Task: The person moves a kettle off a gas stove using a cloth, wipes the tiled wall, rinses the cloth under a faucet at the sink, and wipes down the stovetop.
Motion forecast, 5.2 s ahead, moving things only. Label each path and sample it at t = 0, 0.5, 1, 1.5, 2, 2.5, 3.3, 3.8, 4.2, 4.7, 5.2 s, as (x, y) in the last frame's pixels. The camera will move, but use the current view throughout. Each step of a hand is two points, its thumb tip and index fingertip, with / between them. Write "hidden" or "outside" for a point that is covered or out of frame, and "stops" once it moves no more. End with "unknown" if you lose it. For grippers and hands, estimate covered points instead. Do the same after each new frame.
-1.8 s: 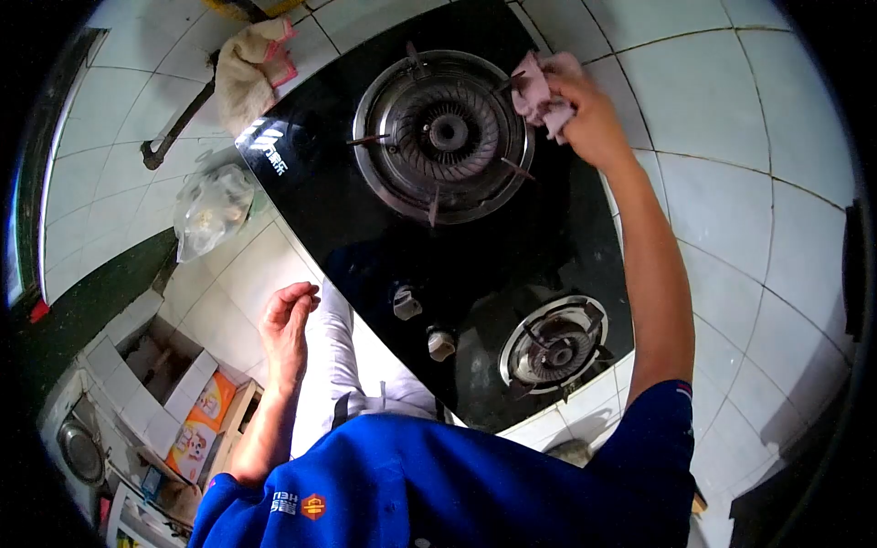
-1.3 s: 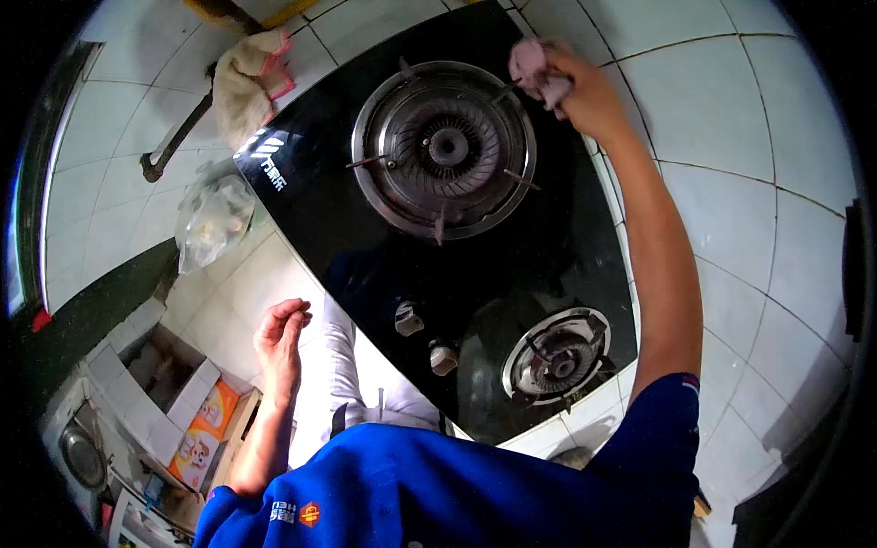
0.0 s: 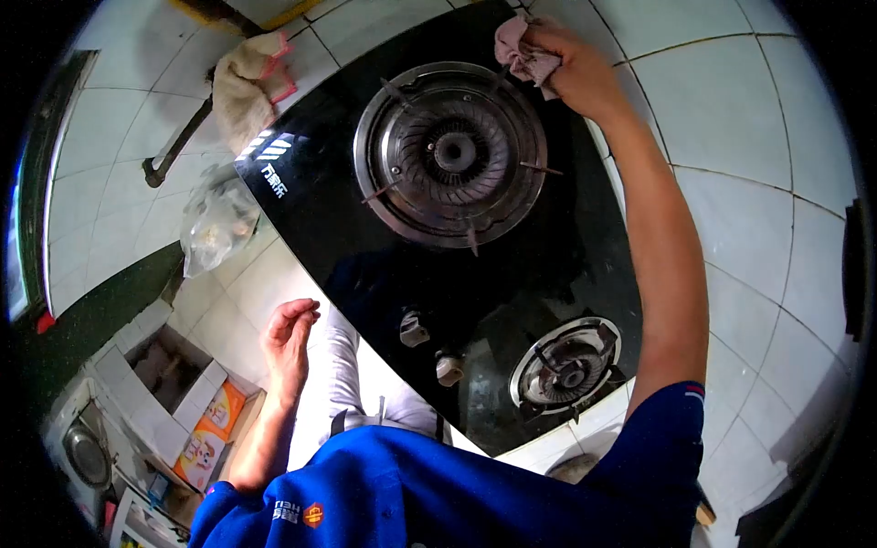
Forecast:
pink cleaning cloth: (526, 53) (553, 93) (597, 178) (578, 255) (590, 252) (476, 297) (407, 268) (571, 281) (548, 290) (608, 264) (608, 284)
left hand: (308, 313)/(311, 303) (331, 296)/(334, 280) (334, 294)/(336, 277) (337, 294)/(341, 278) (336, 296)/(342, 282) (331, 300)/(338, 287) (330, 307)/(337, 299) (332, 305)/(339, 296) (332, 302)/(339, 291) stops
right hand: (549, 72)/(525, 40) (563, 106)/(549, 84) (601, 207)/(586, 185) (546, 288)/(539, 267) (559, 266)/(549, 247) (443, 307)/(435, 281) (350, 256)/(346, 228) (531, 307)/(525, 284) (511, 328)/(500, 322) (575, 298)/(566, 287) (578, 308)/(571, 299)

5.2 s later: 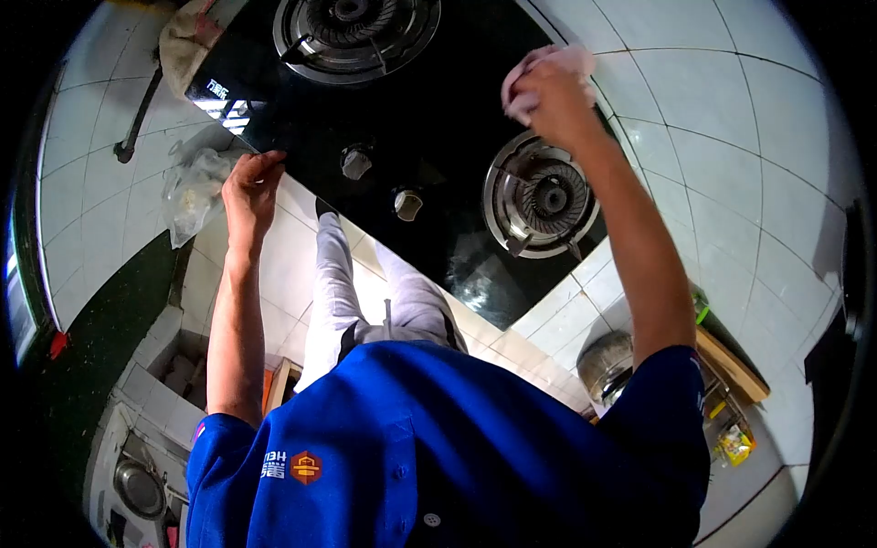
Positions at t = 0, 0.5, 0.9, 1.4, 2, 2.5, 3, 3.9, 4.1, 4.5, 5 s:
pink cleaning cloth: (544, 79) (548, 91) (546, 83) (559, 83) (568, 73) (594, 68) (602, 97) (594, 104) (557, 93) (559, 81) (538, 59)
left hand: (278, 168)/(279, 155) (310, 181)/(313, 154) (332, 194)/(337, 158) (331, 195)/(338, 160) (330, 193)/(339, 159) (331, 192)/(339, 159) (328, 193)/(339, 160) (316, 199)/(329, 161) (320, 195)/(335, 159) (327, 193)/(337, 159) (332, 194)/(340, 159)
right hand: (524, 113)/(511, 104) (526, 125)/(515, 111) (520, 100)/(509, 86) (546, 105)/(540, 94) (550, 85)/(546, 76) (587, 65)/(595, 48) (601, 92)/(604, 87) (594, 112)/(599, 111) (561, 101)/(557, 103) (543, 116)/(540, 108) (523, 100)/(517, 87)

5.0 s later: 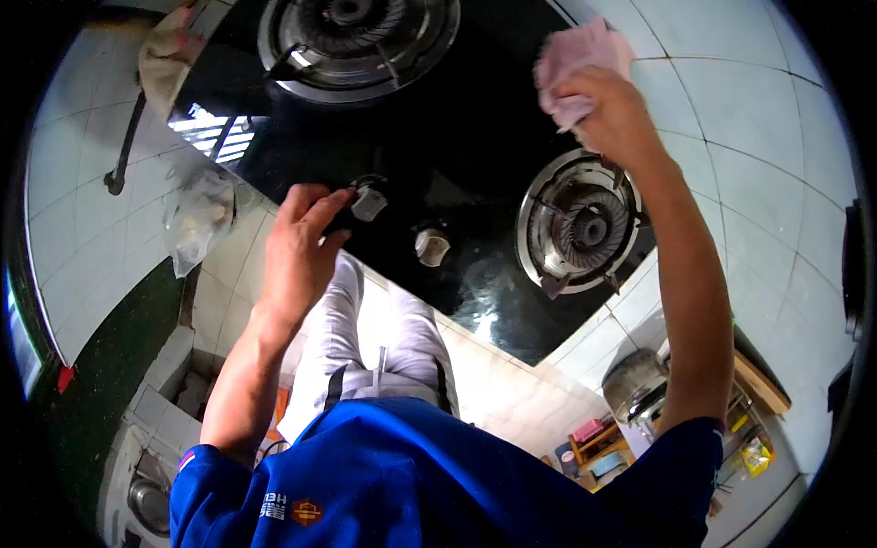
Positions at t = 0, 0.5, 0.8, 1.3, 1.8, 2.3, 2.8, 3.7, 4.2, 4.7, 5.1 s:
pink cleaning cloth: (578, 68) (498, 117) (466, 137) (438, 95) (576, 79) (635, 121) (619, 120) (572, 98) (567, 98) (627, 115) (663, 186)
left hand: (341, 235)/(347, 194) (333, 244)/(338, 203) (297, 281)/(298, 252) (272, 243)/(274, 212) (320, 229)/(319, 201) (312, 226)/(311, 197) (306, 226)/(308, 196) (314, 225)/(315, 193) (311, 224)/(313, 194) stops
right hand: (562, 118)/(555, 102) (457, 180)/(438, 151) (401, 177)/(410, 134) (384, 171)/(362, 144) (586, 110)/(563, 86) (641, 146)/(627, 137) (621, 142)/(619, 141) (566, 126)/(559, 122) (536, 156)/(520, 146) (634, 133)/(627, 117) (672, 226)/(663, 207)

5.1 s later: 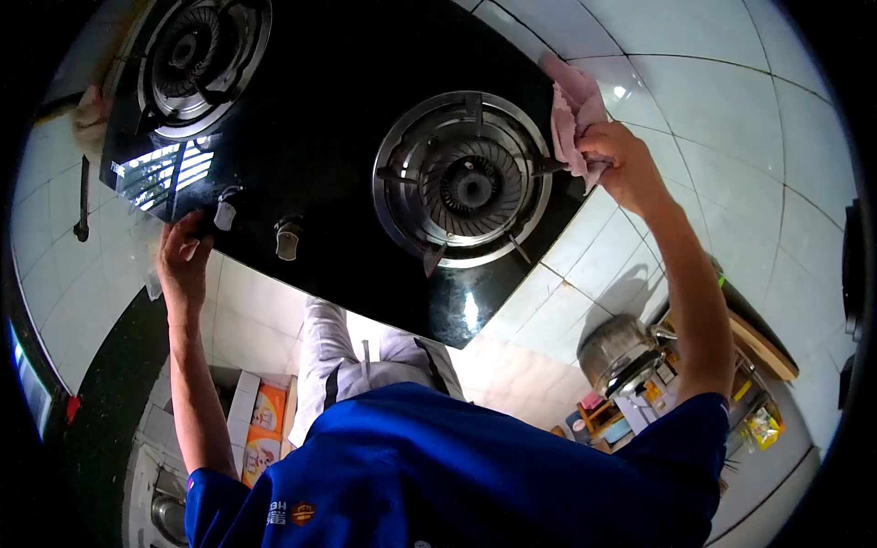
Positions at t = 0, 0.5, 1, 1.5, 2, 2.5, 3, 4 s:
pink cleaning cloth: (575, 121) (576, 123) (496, 51) (308, 13) (329, 1) (304, 84) (226, 137) (228, 161)
left hand: (205, 242)/(199, 213) (205, 242)/(199, 214) (207, 240)/(199, 214) (206, 242)/(197, 216) (205, 242)/(197, 215) (203, 245)/(195, 217) (191, 283)/(179, 260) (215, 300)/(209, 286)
right hand: (600, 168)/(579, 146) (596, 172)/(581, 142) (518, 71)/(489, 43) (319, 61)/(280, 53) (307, 47)/(292, 23) (305, 160)/(282, 133) (195, 181)/(191, 148) (237, 190)/(220, 146)

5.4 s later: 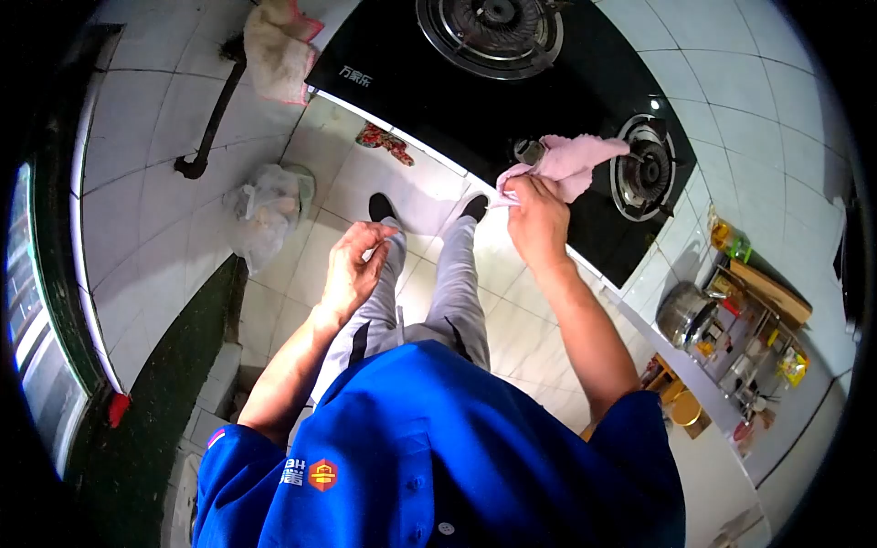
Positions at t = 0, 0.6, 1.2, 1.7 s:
pink cleaning cloth: (562, 166) (453, 113) (455, 114) (508, 130)
left hand: (385, 247)/(391, 233) (365, 212)/(369, 193) (404, 109)/(418, 75) (471, 120)/(503, 100)
right hand: (517, 200)/(509, 187) (394, 108)/(404, 80) (412, 113)/(423, 72) (528, 237)/(528, 224)

